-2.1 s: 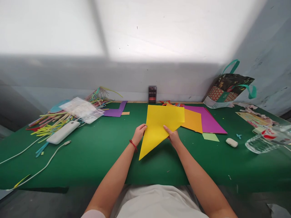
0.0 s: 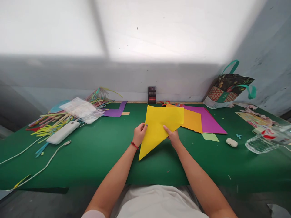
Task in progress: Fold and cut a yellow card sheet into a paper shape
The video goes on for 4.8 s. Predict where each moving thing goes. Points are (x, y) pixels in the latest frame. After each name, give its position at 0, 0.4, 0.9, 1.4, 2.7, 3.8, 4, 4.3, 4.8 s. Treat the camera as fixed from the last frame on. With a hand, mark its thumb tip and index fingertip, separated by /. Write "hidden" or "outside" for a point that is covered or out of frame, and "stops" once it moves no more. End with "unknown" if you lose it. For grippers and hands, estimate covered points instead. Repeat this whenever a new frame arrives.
folded yellow card sheet: (158, 124) (158, 124) (158, 123) (158, 123) (157, 122) (166, 138) (169, 137) (175, 136) (174, 134)
left hand: (148, 124)/(149, 127) (147, 124)/(148, 127) (147, 124)/(149, 125) (148, 124)/(148, 125) (145, 124)/(146, 124) (156, 129)/(159, 131) (157, 127)/(160, 130) (151, 132)/(146, 136) (146, 124)/(142, 122)
right hand: (164, 126)/(165, 121) (164, 126)/(165, 122) (170, 123)/(168, 123) (175, 121)/(173, 124) (156, 132)/(156, 131) (159, 128)/(161, 129) (161, 127)/(164, 128) (164, 125)/(170, 125) (169, 122)/(174, 123)

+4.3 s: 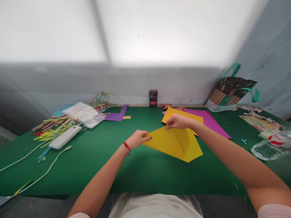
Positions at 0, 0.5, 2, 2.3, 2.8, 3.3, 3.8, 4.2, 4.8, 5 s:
folded yellow card sheet: (176, 142) (176, 139) (172, 138) (173, 138) (173, 141) (171, 139) (171, 140) (169, 140) (170, 142) (171, 142)
left hand: (152, 137)/(147, 141) (148, 129)/(143, 126) (137, 121)/(142, 125) (139, 122)/(143, 125) (137, 122)/(142, 124) (136, 123)/(142, 124) (137, 123)/(144, 124) (147, 129)/(148, 128) (146, 128)/(146, 128) (146, 129)/(146, 128)
right hand: (165, 130)/(171, 130) (170, 126)/(176, 128) (170, 127)/(179, 129) (171, 126)/(180, 128) (171, 126)/(183, 127) (171, 127)/(183, 126) (171, 127)/(181, 127) (170, 127)/(180, 127) stops

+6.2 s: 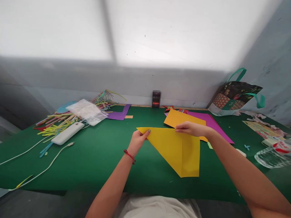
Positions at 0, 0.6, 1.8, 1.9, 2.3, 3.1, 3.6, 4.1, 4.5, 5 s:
folded yellow card sheet: (177, 148) (183, 152) (182, 154) (182, 153) (180, 151) (179, 155) (181, 155) (176, 154) (180, 153) (181, 156)
left hand: (152, 130)/(152, 130) (147, 129)/(150, 132) (153, 135)/(155, 134) (152, 135)/(155, 134) (151, 133)/(152, 135) (156, 136)/(157, 136) (156, 137)/(160, 140) (156, 136)/(155, 135) (157, 138)/(157, 139) (156, 138)/(156, 139)
right hand: (175, 131)/(181, 136) (175, 134)/(180, 139) (175, 135)/(178, 140) (176, 135)/(179, 140) (174, 134)/(177, 138) (172, 135)/(177, 140) (174, 135)/(179, 140) (170, 135)/(174, 140) (173, 134)/(178, 139) (174, 134)/(178, 139)

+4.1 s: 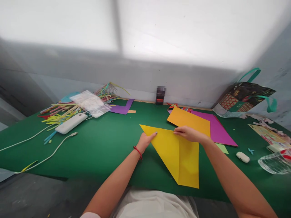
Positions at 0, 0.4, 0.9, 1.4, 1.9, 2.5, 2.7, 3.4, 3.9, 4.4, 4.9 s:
folded yellow card sheet: (178, 152) (182, 151) (183, 154) (182, 153) (183, 155) (184, 153) (183, 154) (182, 154) (181, 154) (189, 161) (187, 161)
left hand: (158, 132)/(157, 131) (160, 135)/(159, 135) (158, 134)/(158, 136) (156, 131)/(157, 135) (157, 131)/(158, 135) (151, 127)/(155, 130) (150, 127)/(154, 129) (148, 125)/(153, 126) (155, 132)/(156, 130) (156, 135)/(159, 136) (157, 140)/(159, 136)
right hand: (173, 133)/(176, 138) (177, 132)/(180, 138) (177, 132)/(180, 137) (178, 133)/(181, 139) (178, 134)/(182, 139) (179, 134)/(182, 140) (179, 134)/(182, 140) (178, 135)/(181, 141) (177, 135)/(180, 140) (180, 137)/(184, 142) (180, 138)/(185, 143)

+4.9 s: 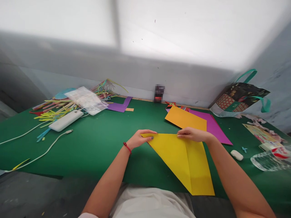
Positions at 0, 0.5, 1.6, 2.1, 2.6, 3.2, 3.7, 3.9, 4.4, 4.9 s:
folded yellow card sheet: (184, 159) (182, 153) (182, 156) (176, 151) (176, 152) (174, 152) (174, 152) (173, 152) (173, 151) (171, 151)
left hand: (154, 138)/(157, 134) (156, 136)/(158, 135) (155, 136)/(157, 133) (145, 123)/(147, 127) (143, 122)/(147, 125) (140, 121)/(145, 127) (140, 123)/(147, 125) (139, 123)/(147, 125) (145, 123)/(149, 129) (149, 125)/(150, 131)
right hand: (177, 136)/(182, 142) (177, 134)/(177, 139) (176, 136)/(180, 141) (173, 133)/(178, 137) (174, 133)/(179, 138) (172, 133)/(177, 138) (172, 134)/(177, 139) (171, 134)/(176, 138) (172, 133)/(175, 138) (171, 132)/(173, 137)

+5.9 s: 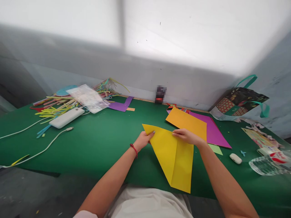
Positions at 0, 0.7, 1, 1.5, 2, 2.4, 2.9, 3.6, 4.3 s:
left hand: (156, 132)/(157, 133) (159, 137)/(158, 140) (159, 136)/(157, 142) (152, 127)/(157, 135) (148, 124)/(155, 127) (146, 123)/(152, 122) (147, 124)/(154, 128) (154, 129)/(158, 134) (155, 130)/(159, 138)

